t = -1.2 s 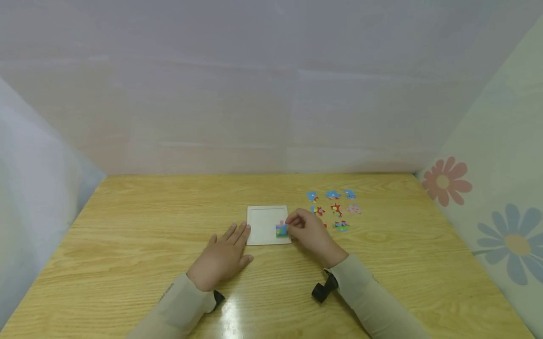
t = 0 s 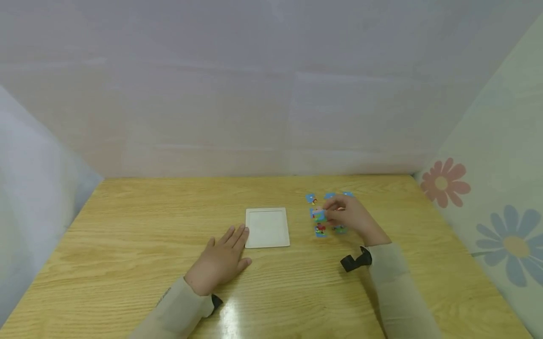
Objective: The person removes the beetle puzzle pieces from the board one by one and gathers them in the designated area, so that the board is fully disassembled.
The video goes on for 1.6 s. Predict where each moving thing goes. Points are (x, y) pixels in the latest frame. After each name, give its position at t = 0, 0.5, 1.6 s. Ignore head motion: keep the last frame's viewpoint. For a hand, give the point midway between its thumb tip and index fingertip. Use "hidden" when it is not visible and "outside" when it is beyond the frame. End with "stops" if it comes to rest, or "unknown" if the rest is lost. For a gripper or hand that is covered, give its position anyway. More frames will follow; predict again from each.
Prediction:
blue and green puzzle piece: (319, 216) (335, 221) (357, 225)
right hand: (317, 211) (332, 214) (354, 220)

